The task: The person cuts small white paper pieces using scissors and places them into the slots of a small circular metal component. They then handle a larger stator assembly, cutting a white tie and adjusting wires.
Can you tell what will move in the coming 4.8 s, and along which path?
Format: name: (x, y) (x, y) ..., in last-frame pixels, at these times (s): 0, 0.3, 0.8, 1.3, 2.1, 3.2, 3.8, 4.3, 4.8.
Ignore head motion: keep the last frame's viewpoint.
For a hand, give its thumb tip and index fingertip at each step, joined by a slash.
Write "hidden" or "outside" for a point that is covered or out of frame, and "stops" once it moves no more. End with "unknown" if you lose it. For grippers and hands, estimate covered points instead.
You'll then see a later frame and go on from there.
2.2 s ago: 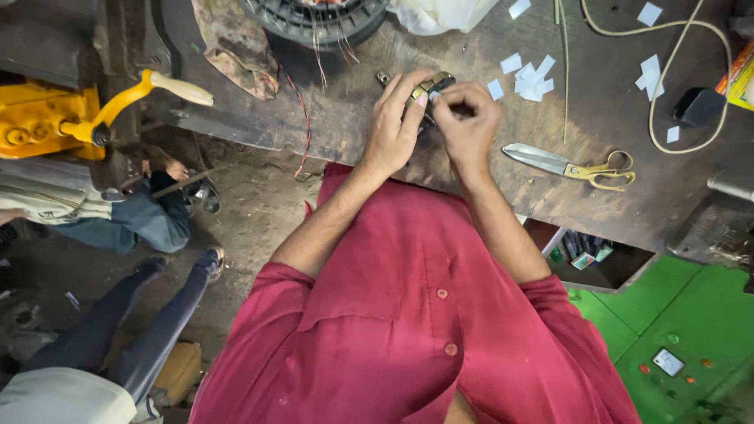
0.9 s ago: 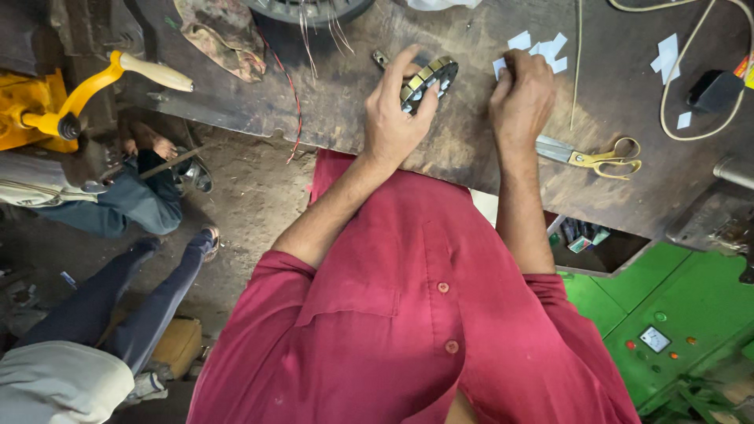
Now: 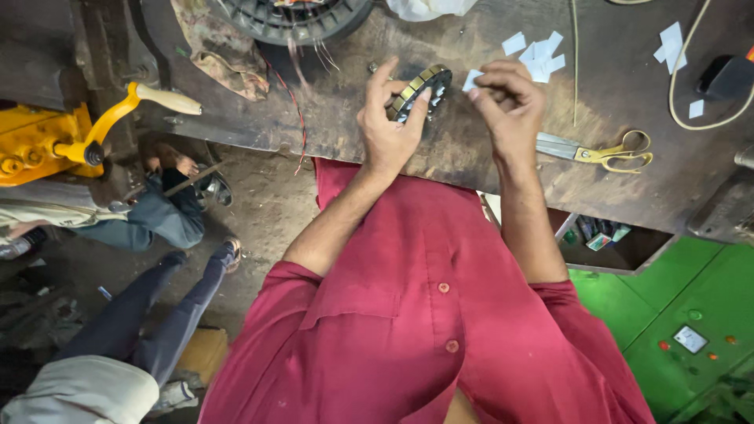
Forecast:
small white paper piece: (472, 80) (443, 97) (434, 87) (432, 92) hidden hidden hidden hidden hidden
small white paper piece: hidden hidden hidden hidden (541, 52) (422, 101) (433, 97) hidden hidden
left hand: (425, 94)/(395, 58) (426, 87)/(420, 64) (416, 89)/(424, 68) (418, 92)/(414, 59) (425, 97)/(407, 62) (405, 102)/(417, 83) (413, 100)/(418, 72) (413, 108)/(409, 76) (414, 108)/(391, 85)
right hand: (472, 94)/(478, 83) (444, 109)/(450, 96) (438, 94)/(442, 96) (430, 109)/(435, 98) (529, 52)/(542, 34) (426, 108)/(429, 107) (437, 107)/(461, 78) (443, 102)/(463, 66) (512, 84)/(523, 66)

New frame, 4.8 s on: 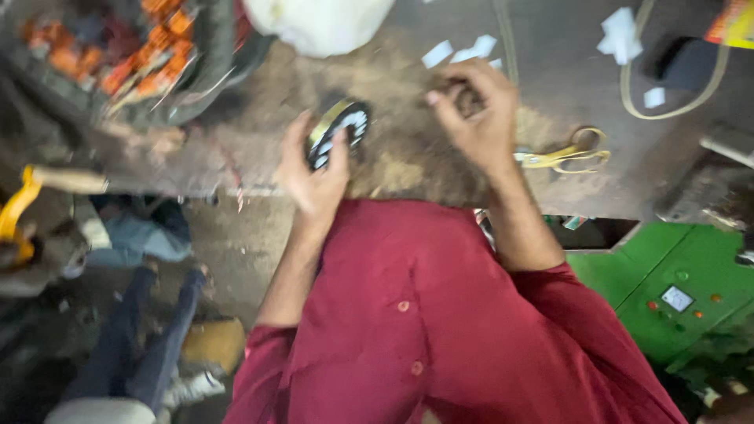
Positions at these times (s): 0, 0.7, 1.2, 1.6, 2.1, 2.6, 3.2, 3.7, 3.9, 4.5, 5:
small circular slotted metal core with shaft: (337, 132) (329, 120) (337, 113) (342, 102) (341, 107) (352, 110) (337, 130) (338, 125) (337, 128) (325, 131) (344, 111)
small white paper piece: (654, 97) (654, 97) (652, 82) (472, 88) (338, 104) (349, 117) hidden hidden hidden hidden hidden
wider white paper square: outside outside outside outside outside outside outside outside outside (531, 12) (379, 133)
left hand: (337, 132)/(306, 114) (334, 121)/(313, 91) (343, 118)/(329, 96) (315, 118)/(313, 96) (323, 129)/(326, 100) (330, 143)/(330, 107) (321, 152)/(322, 117) (321, 144)/(327, 117) (329, 148)/(320, 112) (318, 150)/(295, 121) (317, 120)/(324, 99)
right hand: (436, 95)/(444, 76) (560, 106)/(569, 92) (666, 74)/(675, 69) (478, 98)/(485, 85) (344, 104)/(345, 104) (357, 115)/(377, 81) (504, 47)/(518, 38) (615, 23)/(625, 8) outside (539, 9)/outside (386, 142)/(386, 134)

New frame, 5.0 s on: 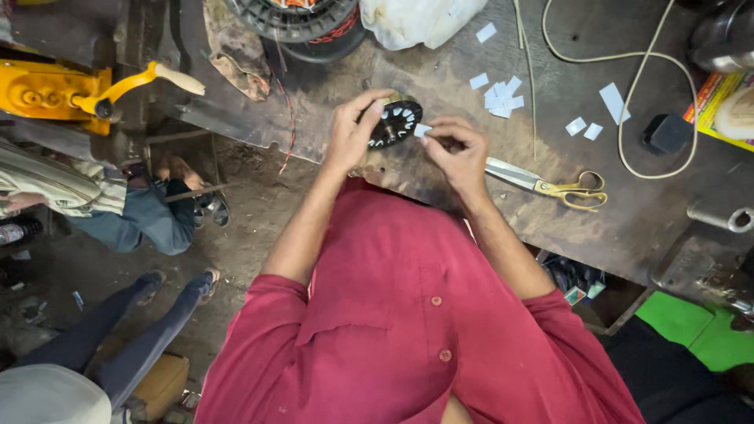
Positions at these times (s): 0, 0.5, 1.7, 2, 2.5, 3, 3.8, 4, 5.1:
small circular slotted metal core with shaft: (394, 121) (395, 116) (402, 111) (402, 110) (398, 128) (372, 127) stops
brass-handled scissors: (543, 186) (543, 186) (543, 186) (543, 186) (543, 186) (548, 192) (511, 281) (504, 283) (500, 240)
wider white paper square: (422, 131) (396, 105) (402, 103) (404, 106) (415, 132) (427, 153) (505, 157) (511, 160) (498, 169)
left hand: (379, 102)/(387, 91) (379, 105)/(390, 95) (384, 106)/(390, 95) (384, 108)/(389, 95) (385, 115)/(393, 98) (425, 149)/(428, 136) (488, 153)/(503, 144) (506, 164)/(511, 149) (495, 174)/(498, 159)
right hand: (424, 141)/(426, 135) (402, 106)/(404, 109) (408, 111)/(410, 107) (412, 110)/(426, 91) (425, 125)/(443, 115) (559, 205)/(563, 183) (530, 309)/(520, 299) (502, 305)/(499, 312) (480, 257)/(489, 255)

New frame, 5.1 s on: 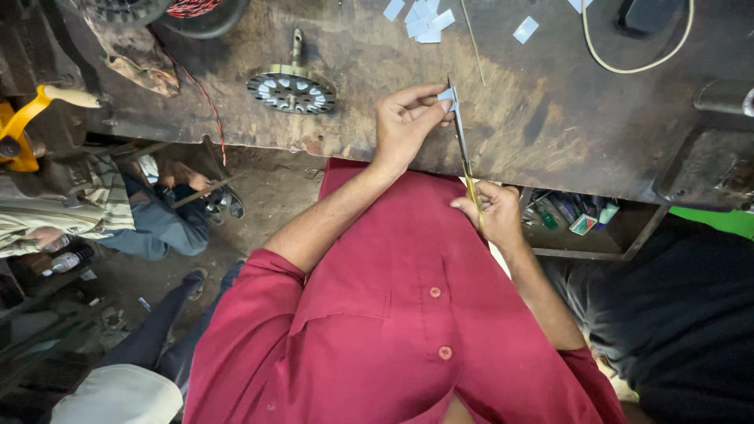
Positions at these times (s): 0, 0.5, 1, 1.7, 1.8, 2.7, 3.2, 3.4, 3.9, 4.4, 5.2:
small circular slotted metal core with shaft: (291, 91) (291, 91) (296, 89) (291, 77) (291, 75) (184, 94) stops
brass-handled scissors: (469, 179) (535, 109) (517, 92) (517, 92) (517, 92) (517, 92) (540, 106) (521, 123) (439, 159) (436, 167) (536, 96)
wider white paper square: (447, 99) (430, 108) (367, 104) (318, 60) (318, 62) (324, 64) (376, 83) (399, 89) (397, 111) (393, 118) (388, 125)
left hand: (443, 105)/(444, 87) (423, 113)/(432, 95) (289, 82)/(280, 59) (294, 81)/(308, 52) (298, 81)/(311, 52) (327, 69)/(325, 46) (376, 85)/(377, 73) (394, 89)/(395, 79) (396, 116)/(390, 104) (391, 120)/(389, 111) (389, 126)/(394, 112)
right hand: (454, 202)/(465, 197) (514, 157)/(530, 145) (373, 118)/(374, 107) (322, 61)/(325, 65) (322, 65)/(325, 65) (439, 85)/(439, 81) (539, 144)/(545, 133) (515, 157)/(514, 162) (425, 208)/(458, 181) (421, 206)/(454, 189) (507, 145)/(525, 130)

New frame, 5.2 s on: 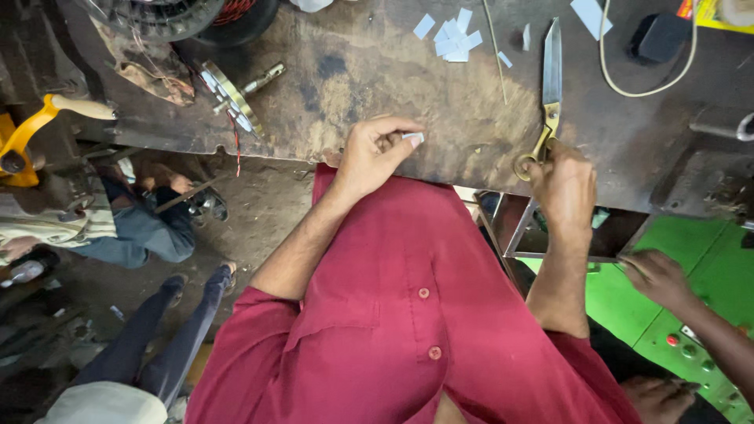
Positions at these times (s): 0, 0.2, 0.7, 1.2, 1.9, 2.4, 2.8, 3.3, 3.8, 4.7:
small circular slotted metal core with shaft: (232, 99) (232, 99) (253, 134) (325, 98) (289, 98) (268, 99) (270, 102) (250, 95) (257, 118) (257, 118)
brass-handled scissors: (551, 114) (550, 109) (550, 109) (550, 109) (550, 109) (550, 109) (550, 109) (550, 109) (552, 84) (525, 152)
wider white paper square: (415, 139) (436, 149) (416, 127) (369, 91) (355, 86) hidden hidden hidden (363, 93) (434, 82)
left hand: (416, 141)/(421, 127) (429, 152)/(438, 136) (299, 118)/(280, 86) (336, 86)/(350, 69) (338, 96)/(346, 72) (351, 100)/(335, 85) (353, 105)/(322, 73) (340, 100)/(326, 69) (365, 96)/(366, 82) (431, 92)/(431, 64)
right hand: (522, 159)/(539, 145) (460, 158)/(468, 136) (417, 142)/(423, 128) (376, 102)/(377, 99) (360, 92)/(363, 90) (412, 97)/(412, 89) (388, 92)/(387, 84) (371, 104)/(374, 104) (489, 113)/(490, 103) (519, 179)/(518, 175)

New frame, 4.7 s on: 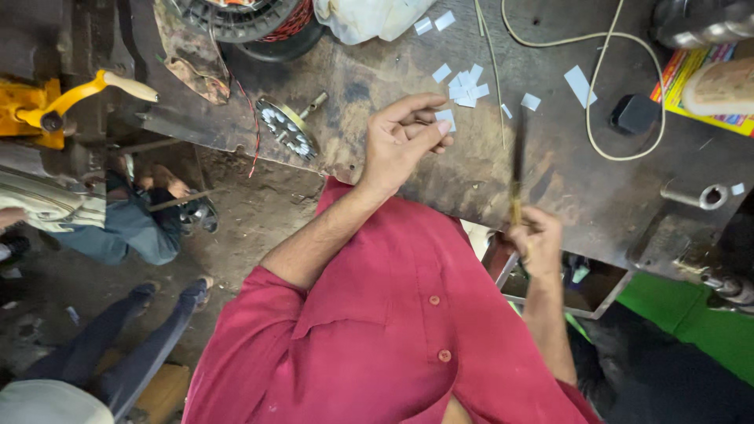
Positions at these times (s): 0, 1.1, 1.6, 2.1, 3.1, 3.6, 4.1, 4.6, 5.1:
small circular slotted metal core with shaft: (287, 128) (287, 128) (287, 128) (287, 128) (333, 115) (338, 117) (329, 114) (332, 115) (341, 118)
brass-handled scissors: (516, 200) (451, 205) (490, 206) (538, 175) stops
wider white paper square: (445, 120) (416, 143) (416, 146) (426, 184) (376, 134) (383, 126) hidden hidden hidden
left hand: (442, 128)/(444, 105) (412, 150)/(413, 132) (411, 151)/(417, 135) (417, 185)/(424, 169) (349, 131)/(363, 113) (348, 134)/(367, 113) (368, 139)/(366, 112) (371, 129)/(356, 104) (380, 135)/(356, 98)
right hand: (509, 222)/(508, 220) (434, 230)/(456, 221) (472, 211)/(482, 209) (433, 192)/(437, 176) (379, 141)/(381, 141) (386, 129)/(387, 134) (398, 124)/(397, 116) (394, 121)/(391, 122) (399, 124)/(402, 128)

